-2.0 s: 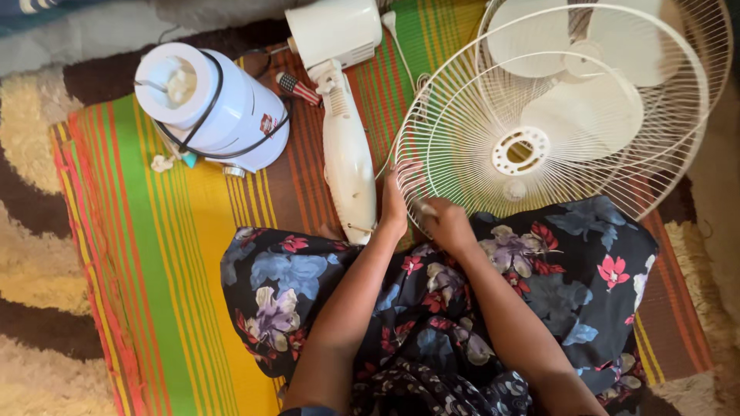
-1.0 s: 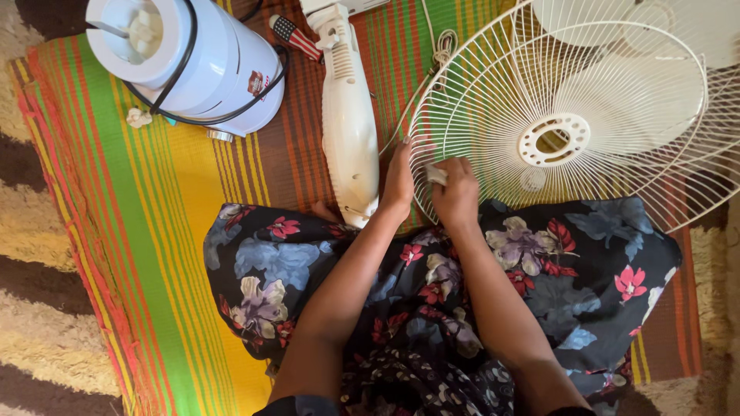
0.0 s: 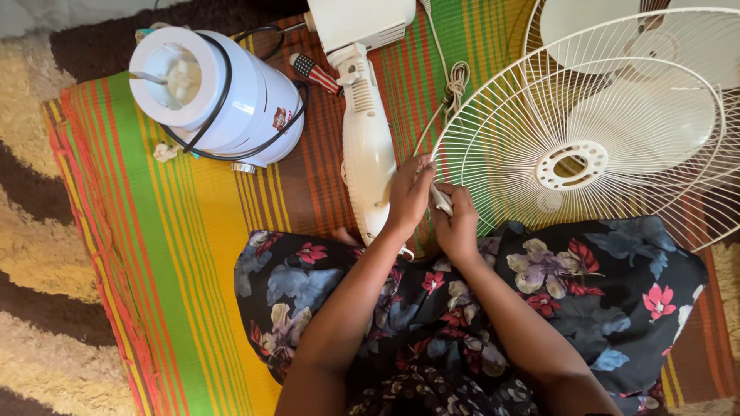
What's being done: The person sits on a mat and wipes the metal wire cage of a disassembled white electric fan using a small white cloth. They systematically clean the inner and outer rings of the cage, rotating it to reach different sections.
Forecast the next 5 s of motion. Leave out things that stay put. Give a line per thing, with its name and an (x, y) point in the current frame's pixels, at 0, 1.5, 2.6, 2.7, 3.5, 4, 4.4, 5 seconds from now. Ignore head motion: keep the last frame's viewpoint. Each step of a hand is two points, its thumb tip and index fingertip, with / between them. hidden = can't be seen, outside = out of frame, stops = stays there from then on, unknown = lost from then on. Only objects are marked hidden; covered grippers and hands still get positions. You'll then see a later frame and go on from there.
white wire fan cage with ring hub: (587, 150) (599, 147) (593, 151) (595, 150) (607, 152) (609, 146) (609, 142) (620, 148)
small white cloth: (442, 201) (443, 166) (445, 164) (446, 162) (460, 140) (470, 149) (466, 118) (489, 144)
left hand: (430, 164)/(431, 155) (437, 160)/(443, 158) (430, 157)/(444, 162) (429, 157)/(444, 160) (433, 167)/(447, 169) (440, 130)/(461, 123) (443, 133)/(457, 119) (444, 139)/(451, 119)
right hand: (434, 204)/(440, 188) (451, 195)/(440, 183) (448, 173)/(442, 166) (448, 173)/(442, 166) (464, 159)/(457, 153) (469, 150)/(463, 143) (464, 148)/(458, 135) (498, 144)/(483, 133)

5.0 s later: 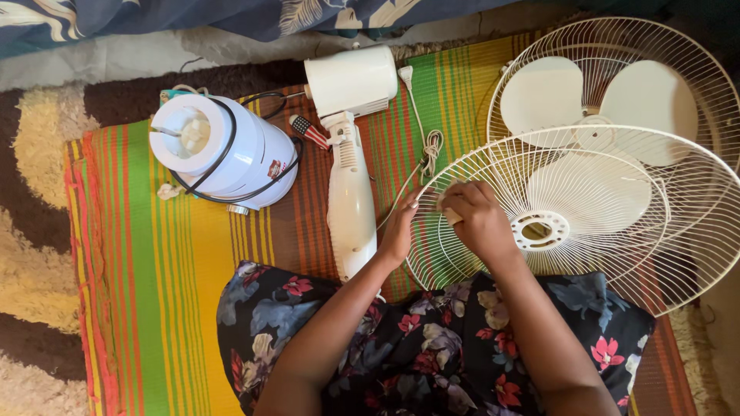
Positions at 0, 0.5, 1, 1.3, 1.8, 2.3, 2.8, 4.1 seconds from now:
white wire fan cage with ring hub: (567, 223) (561, 223) (573, 236) (608, 293) (700, 340) (644, 300) (505, 207) (475, 185)
small white cloth: (451, 211) (443, 199) (462, 226) (610, 265) outside (462, 345) (359, 287) (382, 261)
left hand: (415, 204)/(424, 186) (417, 208)/(425, 188) (419, 201)/(416, 205) (426, 254)/(418, 250) (466, 347)/(460, 308) (423, 354)/(436, 266) (377, 257)/(381, 208) (353, 189)/(368, 175)
right hand: (459, 212)/(445, 202) (443, 194)/(434, 183) (455, 222)/(451, 215) (617, 267)/(635, 262) (736, 361)/outside (430, 338)/(475, 322) (351, 283)/(358, 262) (381, 273)/(384, 253)

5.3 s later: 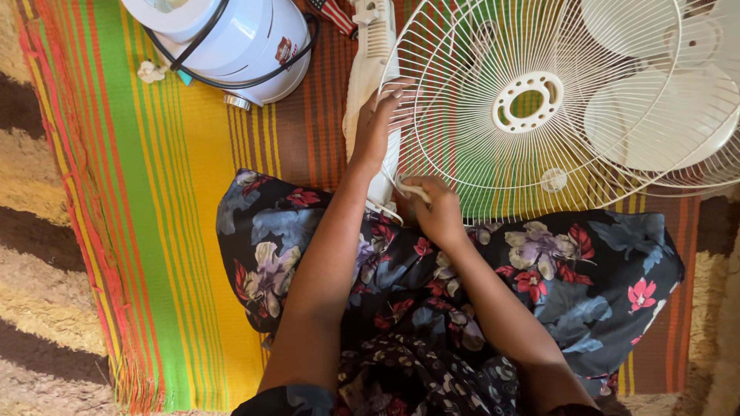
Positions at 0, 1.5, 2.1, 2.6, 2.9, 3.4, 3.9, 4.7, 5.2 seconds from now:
small white cloth: (414, 193) (421, 168) (409, 174) (390, 181) (387, 182) (408, 163) (395, 182) (397, 184) (410, 171)
left hand: (397, 92)/(412, 82) (383, 90)/(409, 82) stops
right hand: (414, 197)/(409, 181) (420, 166)/(419, 155) (410, 173)/(406, 161) (393, 188)/(389, 166) (402, 192)/(389, 170) (418, 171)/(408, 152) (400, 185)/(392, 172) (400, 189)/(394, 175) (414, 175)/(410, 163)

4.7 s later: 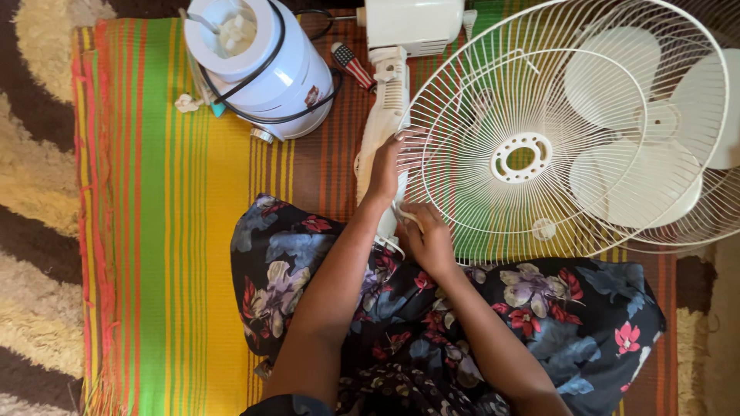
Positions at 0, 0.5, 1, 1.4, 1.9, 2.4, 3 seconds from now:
white wire fan cage with ring hub: (546, 141) (543, 145) (550, 145) (556, 151) (571, 167) (563, 160) (559, 160)
small white cloth: (407, 216) (419, 205) (408, 207) (412, 213) (408, 234) (438, 239) (432, 226)
left hand: (398, 137)/(421, 131) (399, 136)/(422, 132) (401, 135)/(425, 132) (411, 142)/(425, 135) (431, 154)/(442, 135) (436, 163)/(434, 140) (429, 156)/(431, 143)
right hand: (409, 221)/(404, 207) (422, 209)/(420, 198) (406, 217)/(413, 200) (405, 228)/(411, 213) (410, 242)/(420, 236) (443, 254)/(438, 236) (439, 231)/(430, 220)

